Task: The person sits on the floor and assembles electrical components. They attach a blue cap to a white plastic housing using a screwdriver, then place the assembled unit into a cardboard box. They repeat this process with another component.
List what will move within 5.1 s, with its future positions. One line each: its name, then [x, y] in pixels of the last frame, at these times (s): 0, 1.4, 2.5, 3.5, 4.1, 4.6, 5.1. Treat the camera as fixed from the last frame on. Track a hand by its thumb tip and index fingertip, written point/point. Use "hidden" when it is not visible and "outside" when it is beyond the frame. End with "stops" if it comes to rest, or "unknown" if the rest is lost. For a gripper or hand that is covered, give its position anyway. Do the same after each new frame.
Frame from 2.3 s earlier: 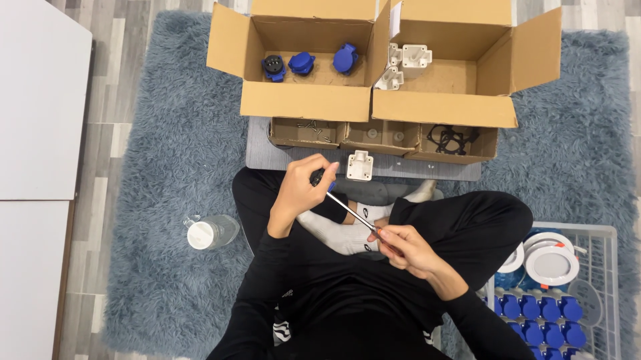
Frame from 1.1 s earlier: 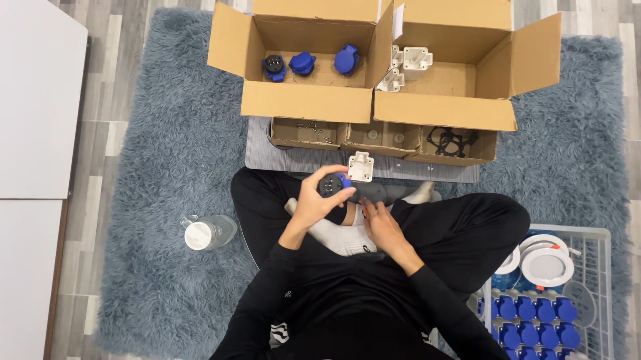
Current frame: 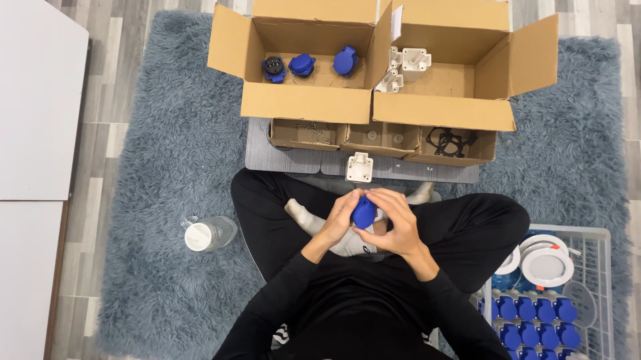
blue capped socket with black insert: [364, 212] [362, 216] [365, 203] stops
left hand: [357, 189]/[372, 199] [356, 201]/[373, 206] [368, 225]/[368, 183] [367, 220]/[368, 188] [368, 216]/[370, 197] [362, 204]/[366, 186] [370, 216]/[369, 182]
right hand: [354, 226]/[367, 195] [353, 226]/[369, 204] [367, 214]/[376, 189] [372, 210]/[376, 186] [376, 208]/[376, 185] [365, 212]/[366, 193] [370, 207]/[373, 185]

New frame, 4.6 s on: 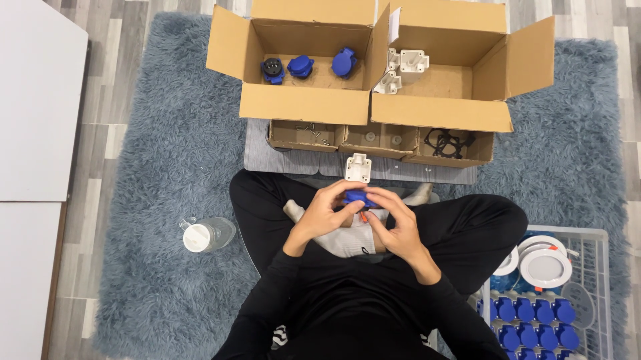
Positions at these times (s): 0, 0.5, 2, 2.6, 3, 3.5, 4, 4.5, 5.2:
blue capped socket with black insert: [359, 199] [363, 199] [367, 198] [363, 201] [365, 200] [346, 141] hidden hidden hidden
left hand: [361, 203]/[365, 186] [369, 216]/[368, 182] [367, 215]/[365, 195] [364, 209]/[366, 185] [361, 205]/[363, 186] [349, 150]/[339, 131] [308, 144]/[306, 131] [351, 188]/[338, 159] [358, 188]/[351, 161]
right hand: [364, 212]/[365, 192] [369, 207]/[372, 185] [375, 208]/[375, 186] [369, 211]/[371, 204] [371, 209]/[376, 185] [385, 203]/[395, 179] [399, 187]/[407, 176] [388, 180]/[387, 178] [354, 168]/[349, 166]

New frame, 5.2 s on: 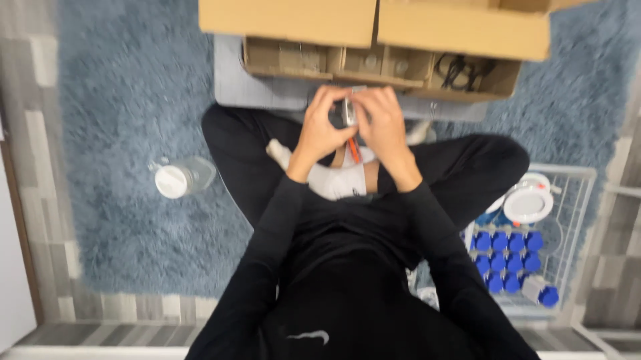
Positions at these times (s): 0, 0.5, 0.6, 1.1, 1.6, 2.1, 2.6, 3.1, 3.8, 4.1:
white plastic housing: [350, 110] [345, 122] [346, 123] [340, 127] [335, 130] [340, 133] [350, 131] [356, 122] stops
left hand: [357, 126]/[351, 92] [355, 125]/[346, 95] [355, 126]/[346, 96] [357, 125]/[347, 95] [358, 130]/[346, 97] [358, 131]/[346, 99] [361, 128]/[350, 99] [362, 126]/[347, 100] [371, 131]/[346, 96] [365, 129]/[356, 95]
right hand: [355, 101]/[349, 98] [351, 105]/[344, 101] [350, 106]/[345, 102] [351, 107]/[345, 103] [348, 110]/[343, 105] [351, 111]/[346, 106] [354, 111]/[350, 109] [365, 107]/[361, 105] [367, 106]/[363, 104] [362, 104]/[356, 101]

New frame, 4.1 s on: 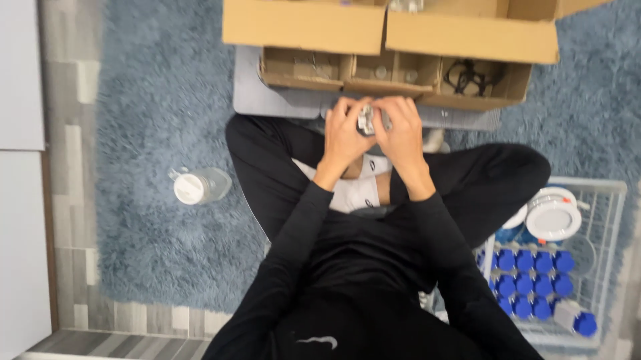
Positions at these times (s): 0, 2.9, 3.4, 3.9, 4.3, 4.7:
white plastic housing: [369, 119] [378, 116] [378, 117] [374, 116] [381, 124] [373, 123]

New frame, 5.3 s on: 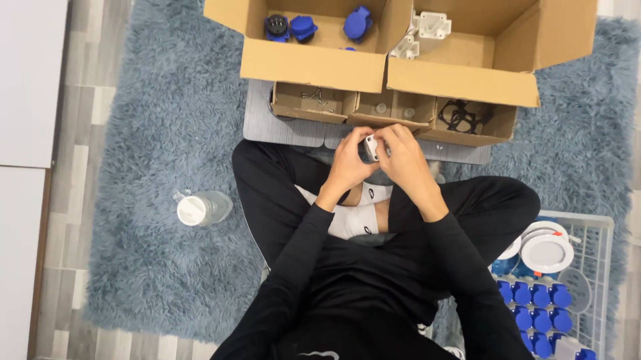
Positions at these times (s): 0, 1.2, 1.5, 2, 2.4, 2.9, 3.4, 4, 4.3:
right hand: [380, 140]/[375, 137] [380, 139]/[374, 138] [381, 137]/[375, 137] [382, 139]/[375, 137] [381, 140]/[374, 140] [399, 153]/[394, 152] stops

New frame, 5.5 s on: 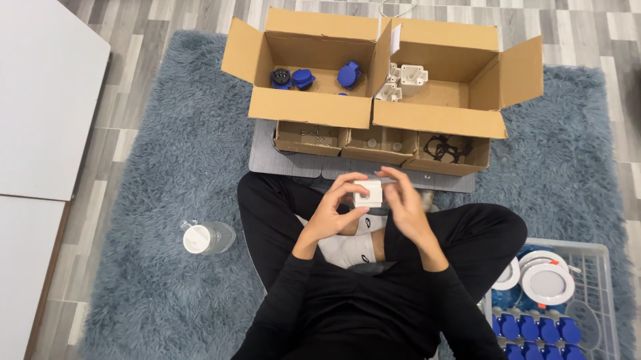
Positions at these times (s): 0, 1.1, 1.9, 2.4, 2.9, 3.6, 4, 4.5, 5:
white plastic housing: [368, 193] [369, 196] [373, 197] [373, 200] [372, 194] [372, 184] [442, 78] [425, 97] [413, 104]
left hand: [369, 210]/[369, 192] [362, 202]/[366, 176] [367, 212]/[365, 176] [370, 219]/[370, 187] [371, 213]/[369, 181] [367, 206]/[360, 168] [370, 218]/[364, 211] [364, 209]/[360, 193] [362, 212]/[358, 200]
right hand: [388, 186]/[382, 170] [372, 213]/[377, 179] [375, 214]/[384, 178] [380, 210]/[379, 177] [381, 205]/[383, 174] [379, 201]/[380, 172] [444, 82]/[457, 60] [423, 93]/[444, 85] [452, 112]/[466, 93]

